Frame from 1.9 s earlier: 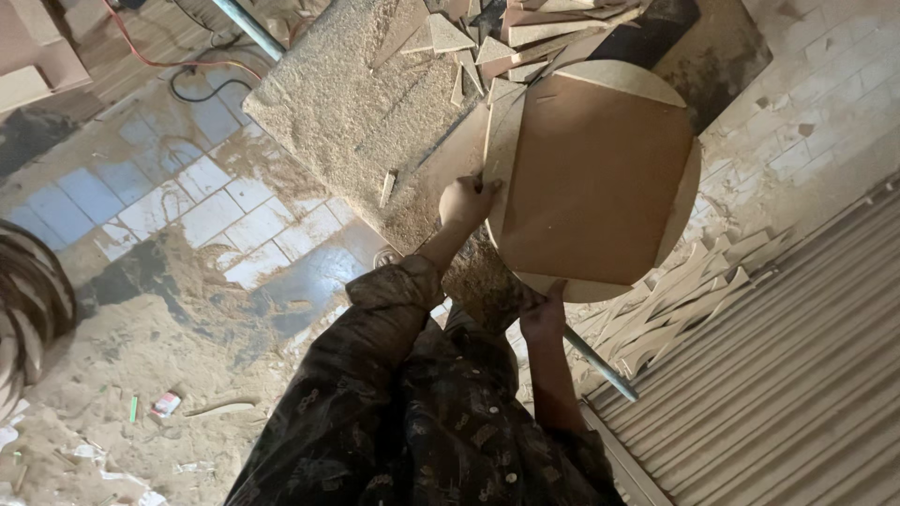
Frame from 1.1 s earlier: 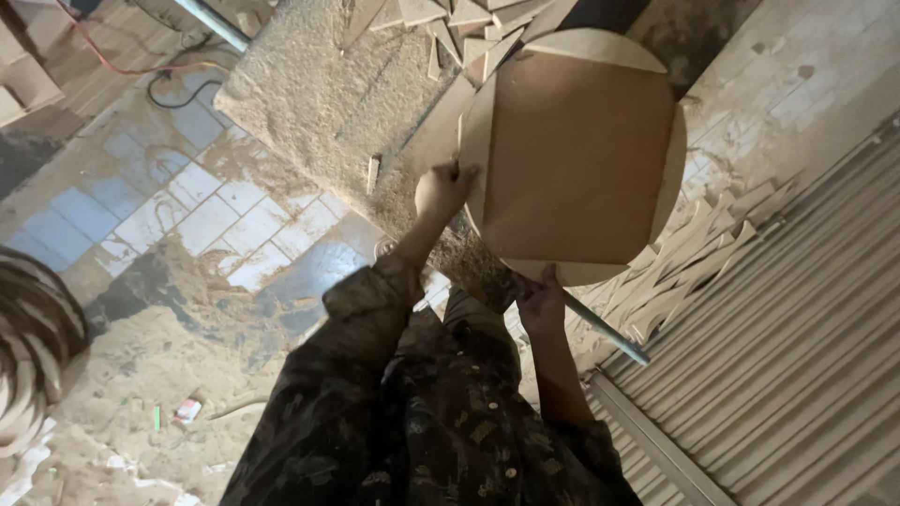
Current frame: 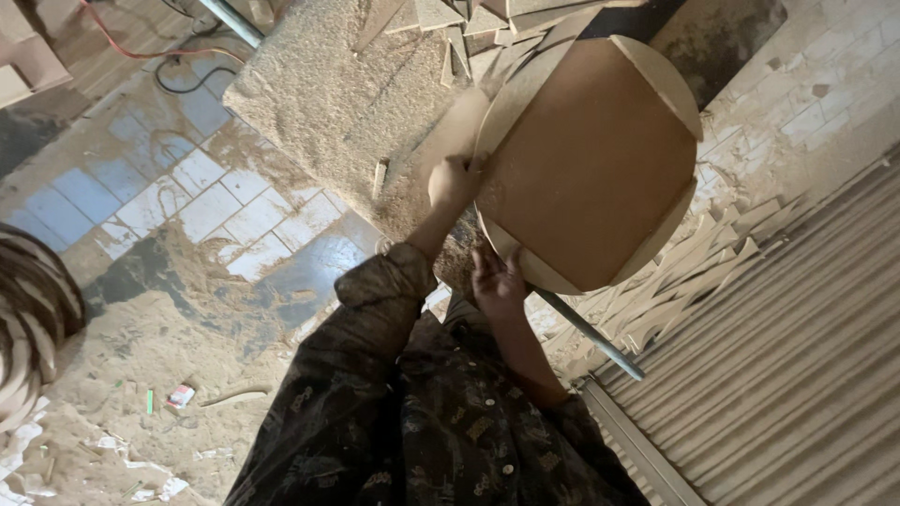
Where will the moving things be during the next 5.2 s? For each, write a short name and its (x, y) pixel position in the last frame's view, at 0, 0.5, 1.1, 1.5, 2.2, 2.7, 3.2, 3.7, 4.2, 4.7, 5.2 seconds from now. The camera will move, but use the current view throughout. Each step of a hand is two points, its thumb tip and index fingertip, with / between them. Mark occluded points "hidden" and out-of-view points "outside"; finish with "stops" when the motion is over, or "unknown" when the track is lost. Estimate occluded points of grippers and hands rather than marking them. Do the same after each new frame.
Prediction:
round wooden panel with curved edge strips: (588, 163) (578, 174) (596, 188) (626, 197) (323, 131) outside outside outside stops
square wooden panel with four edge strips: (17, 51) (17, 51) (17, 51) (17, 51) (17, 51) (17, 51) (17, 51) (17, 51) (17, 51) (17, 51) outside
left hand: (481, 160)/(475, 176) (485, 140)/(475, 161) (499, 191)/(492, 202) (387, 275)/(380, 277) (312, 495)/(316, 500) outside outside (48, 480)/(65, 487) outside outside outside
right hand: (522, 241)/(492, 236) (507, 237)/(475, 234) (547, 279)/(531, 266) (600, 292)/(594, 296) (413, 382)/(389, 340) outside outside (68, 322)/(85, 308) (214, 378)/(229, 376) (123, 430)/(141, 429) (125, 435)/(149, 428)

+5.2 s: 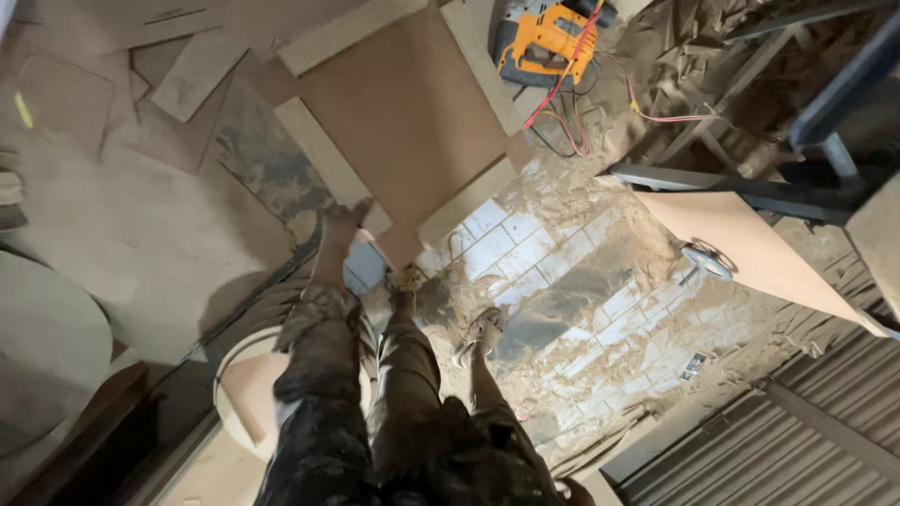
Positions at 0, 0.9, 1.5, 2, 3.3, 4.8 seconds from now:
square wooden panel with four edge strips: (401, 119) (679, 360) (799, 358) (859, 306) outside outside
left hand: (400, 207)/(385, 190) (628, 460)/(619, 454) (749, 407)/(736, 394) (816, 330)/(799, 322) (856, 276)/(833, 279) outside/(872, 248)
right hand: (543, 469)/(546, 460) (683, 493)/(694, 463) (748, 446)/(758, 433) (846, 402)/(841, 390) outside outside

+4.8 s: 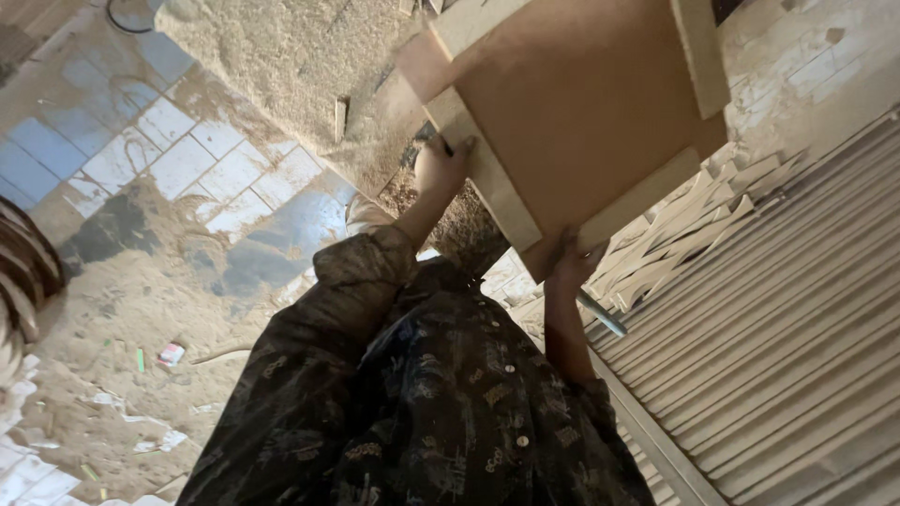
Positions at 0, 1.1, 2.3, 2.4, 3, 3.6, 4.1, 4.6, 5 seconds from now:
square wooden panel with four edge strips: (574, 105) (571, 123) (574, 112) (571, 113) (612, 76) (571, 115) (567, 119) (583, 101) (604, 86)
left hand: (480, 123)/(467, 132) (455, 159)/(443, 172) (467, 123)/(456, 138) (471, 129)/(456, 140) (509, 77)/(486, 90) (464, 122)/(450, 134) (462, 112)/(443, 127) (483, 127)/(459, 141) (498, 105)/(475, 114)
right hand: (571, 229)/(600, 222) (557, 249)/(592, 240) (537, 234)/(572, 230) (535, 237)/(568, 235) (561, 185)/(595, 201) (524, 241)/(551, 239) (535, 235)/(560, 234) (543, 218)/(567, 222) (562, 187)/(590, 191)

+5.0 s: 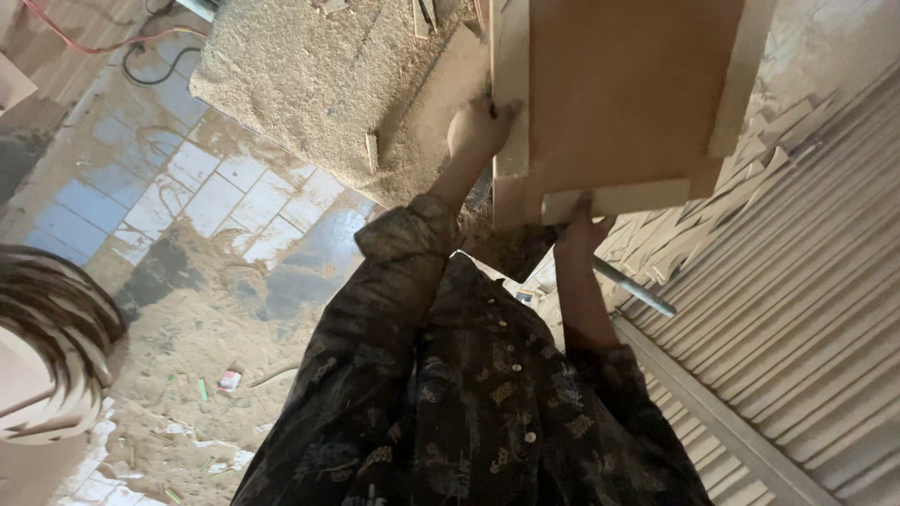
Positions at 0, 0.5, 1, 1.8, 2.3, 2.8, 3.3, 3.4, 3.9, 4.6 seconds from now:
square wooden panel with four edge strips: (626, 70) (595, 105) (604, 91) (613, 91) (594, 100) (593, 107) (586, 115) (589, 111) (591, 113) (584, 122)
left hand: (518, 106)/(494, 117) (493, 125)/(473, 137) (489, 142)/(468, 149) (496, 122)/(476, 124) (469, 133)/(449, 141) (465, 121)/(434, 128) (453, 128)/(432, 135) (457, 122)/(434, 129) (462, 85)/(432, 91) (483, 186)/(482, 199)
right hand: (593, 178)/(621, 177) (556, 222)/(573, 220) (604, 209)/(603, 205) (608, 190)/(601, 188) (577, 206)/(576, 201) (564, 202)/(539, 203) (557, 225)/(542, 223) (556, 218)/(537, 218) (581, 234)/(562, 225) (557, 240)/(547, 230)

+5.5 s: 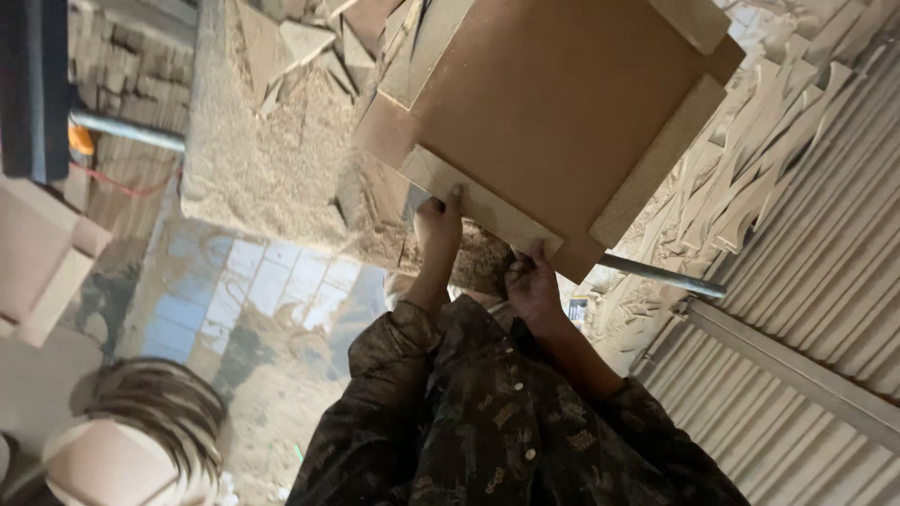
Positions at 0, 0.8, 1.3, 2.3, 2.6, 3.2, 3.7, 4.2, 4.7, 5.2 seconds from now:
square wooden panel with four edge strips: (551, 105) (584, 75) (557, 117) (562, 116) (563, 124) (571, 128) (572, 124) (599, 102) (565, 120) (559, 124)
left hand: (458, 179)/(453, 202) (468, 116)/(463, 148) (458, 189)/(449, 216) (457, 175)/(464, 197) (452, 175)/(457, 195) (434, 142)/(440, 172) (460, 144)/(452, 169) (470, 89)/(459, 116) (456, 163)/(445, 186) (444, 153)/(436, 171)
right hand: (540, 241)/(531, 244) (582, 222)/(561, 218) (622, 226)/(622, 219) (626, 203)/(632, 188) (616, 208)/(623, 196) (594, 203)/(604, 199) (584, 202)/(595, 201) (598, 152)/(605, 148) (577, 225)/(581, 217) (600, 213)/(609, 207)

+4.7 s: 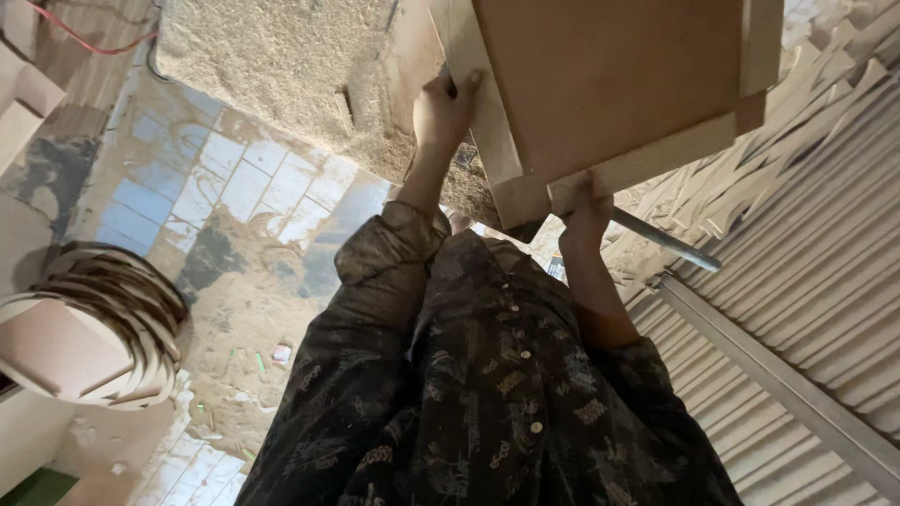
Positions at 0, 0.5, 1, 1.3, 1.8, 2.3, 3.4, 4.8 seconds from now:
square wooden panel with four edge strips: (607, 53) (599, 57) (606, 53) (592, 63) (593, 64) (617, 43) (602, 61) (598, 62)
left hand: (479, 79)/(460, 105) (468, 65)/(455, 86) (473, 90)/(461, 107) (463, 123)/(454, 139) (459, 108)/(448, 129) (476, 60)/(466, 80) (458, 62)/(443, 91) (434, 120)/(428, 136)
right hand: (590, 175)/(594, 168) (616, 166)/(624, 163) (606, 168)/(610, 165) (594, 187)/(597, 181) (584, 190)/(581, 189) (595, 149)/(601, 147) (560, 164)/(543, 165) (560, 191)/(549, 187)

